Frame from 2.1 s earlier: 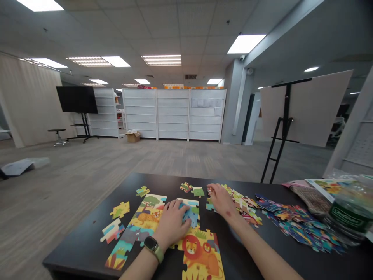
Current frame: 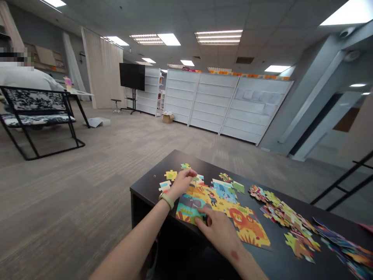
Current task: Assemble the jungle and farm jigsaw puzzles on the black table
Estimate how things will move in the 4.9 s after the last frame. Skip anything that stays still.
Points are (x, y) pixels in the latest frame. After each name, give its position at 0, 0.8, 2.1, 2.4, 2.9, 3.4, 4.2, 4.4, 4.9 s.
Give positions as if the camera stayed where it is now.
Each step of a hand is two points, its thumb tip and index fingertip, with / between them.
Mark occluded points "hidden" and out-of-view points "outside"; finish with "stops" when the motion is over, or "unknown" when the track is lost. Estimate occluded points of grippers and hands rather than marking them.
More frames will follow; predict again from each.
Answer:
yellow puzzle piece: (171, 175) (173, 175) (213, 221) (212, 223) (212, 223) (222, 232) (225, 229) (224, 228) (226, 230)
left hand: (189, 179)/(196, 177) (175, 181)/(176, 171) (200, 225)/(206, 214) (198, 223)/(198, 213) (199, 219)/(199, 211) (199, 219)/(201, 209) (203, 208)/(201, 206) (203, 213)/(202, 206) (208, 209)/(202, 200)
right hand: (198, 219)/(197, 213) (199, 228)/(198, 224) (223, 214)/(217, 213) (216, 221)/(215, 219) (217, 236)/(215, 216) (234, 246)/(227, 232) (237, 239)/(231, 231) (237, 238)/(232, 235) (240, 211)/(234, 207)

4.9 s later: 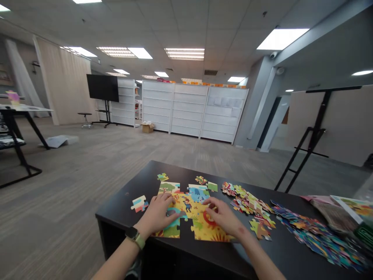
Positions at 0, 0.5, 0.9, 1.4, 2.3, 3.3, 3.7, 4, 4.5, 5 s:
green and yellow puzzle piece: (163, 177) (159, 177) (150, 170) (178, 220) (193, 224) (193, 224) (193, 224) (193, 224) hidden hidden
pink and blue puzzle piece: (139, 204) (139, 204) (139, 204) (139, 204) (139, 204) (139, 204) (140, 199) (138, 197) (185, 203) (186, 209)
green corner puzzle piece: (213, 187) (213, 187) (213, 187) (213, 187) (213, 187) (209, 186) (212, 193) (215, 195) (214, 198) (213, 199)
left hand: (180, 214)/(175, 207) (179, 215)/(172, 206) (175, 211)/(170, 204) (172, 208)/(174, 207) (186, 219)/(188, 218) (176, 235)/(178, 234) (146, 201)/(149, 187) (141, 202)/(147, 190) (188, 201)/(192, 198) (191, 229)/(189, 200)
right hand: (208, 209)/(203, 207) (160, 178)/(164, 177) (155, 172)/(156, 169) (185, 211)/(183, 206) (202, 197)/(202, 203) (216, 191)/(209, 186) (216, 197)/(210, 191) (216, 195)/(215, 186) (216, 193)/(215, 191) (218, 194)/(213, 191)

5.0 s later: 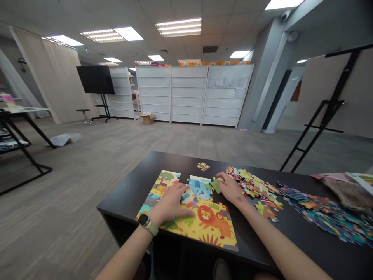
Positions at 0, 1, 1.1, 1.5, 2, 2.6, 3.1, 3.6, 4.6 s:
pink and blue puzzle piece: (187, 198) (186, 178) (185, 178) (182, 179) (182, 178) (182, 179) (182, 178) (182, 178) hidden
green corner puzzle piece: (217, 185) (215, 184) (215, 185) (216, 199) (209, 205) stops
left hand: (194, 217)/(191, 188) (185, 182)/(188, 181) (184, 181)/(187, 182) (183, 181)/(185, 182) (179, 180)/(184, 181) (181, 175)/(184, 179) (162, 215)/(168, 199) (158, 212)/(169, 197) (193, 193)/(187, 175)
right hand: (221, 180)/(216, 177) (218, 180)/(212, 178) (219, 181)/(213, 180) (209, 189)/(208, 189) (209, 196)/(205, 197) (206, 193)/(203, 196) (208, 186)/(203, 186) (188, 183)/(184, 176) (192, 185)/(185, 172)

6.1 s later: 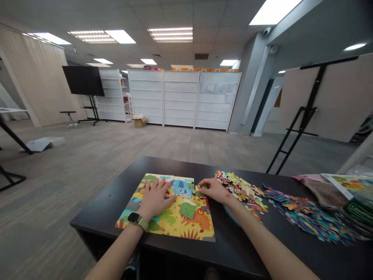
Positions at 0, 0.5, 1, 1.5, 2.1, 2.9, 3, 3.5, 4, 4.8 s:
green corner puzzle piece: (188, 210) (188, 210) (187, 211) (203, 177) (201, 181) (199, 185) (199, 185) (199, 185) hidden hidden
left hand: (175, 196)/(172, 182) (175, 196)/(171, 182) (176, 196)/(171, 182) (175, 196)/(171, 182) (176, 196)/(171, 182) (176, 200)/(171, 184) (174, 200)/(172, 189) (184, 214)/(179, 203) (152, 195)/(152, 181) (127, 204)/(130, 198)
right hand: (199, 190)/(197, 189) (200, 192)/(198, 190) (188, 224)/(186, 205) (202, 179)/(200, 174) (201, 178)/(199, 174) (202, 178)/(199, 174) (204, 177)/(201, 172) (198, 186)/(194, 180) (187, 194)/(186, 179) (235, 224)/(226, 220)

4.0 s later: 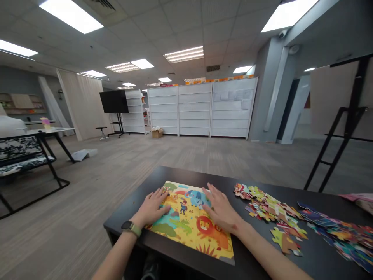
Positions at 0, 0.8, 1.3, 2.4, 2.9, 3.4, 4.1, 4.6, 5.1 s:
jungle jigsaw puzzle: (189, 215) (189, 215) (193, 227) (178, 198) (170, 186) (164, 185) stops
pile of farm puzzle pieces: (271, 212) (271, 212) (271, 212) (271, 212) (271, 212) (271, 212) (248, 204) (239, 206) (244, 205)
left hand: (170, 205)/(169, 191) (148, 213)/(151, 206) (160, 223)/(157, 213) (199, 208)/(193, 191) (189, 187)/(185, 180) (182, 187)/(179, 180) (234, 199)/(230, 184) (224, 191)/(225, 189) (231, 197)/(231, 190)
right hand: (204, 207)/(203, 190) (260, 246)/(250, 241) outside unknown

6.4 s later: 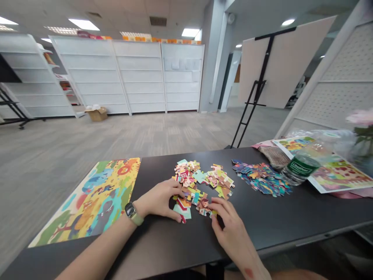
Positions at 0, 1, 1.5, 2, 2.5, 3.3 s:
mint puzzle piece with red roof peak: (182, 211) (181, 220) (168, 203) (173, 211) (174, 219) (176, 221)
mint puzzle piece with red stripe: hidden (184, 205) (184, 205) (188, 217) (195, 217) (191, 223)
left hand: (184, 224)/(187, 200) (179, 237)/(185, 213) (165, 215)/(172, 196) (172, 230)/(174, 205) (175, 240)/(175, 211) (182, 242)/(178, 215)
right hand: (216, 214)/(206, 207) (215, 213)/(210, 204) (201, 219)/(190, 208) (193, 226)/(188, 217) (190, 222)/(194, 205) (191, 222)/(195, 218)

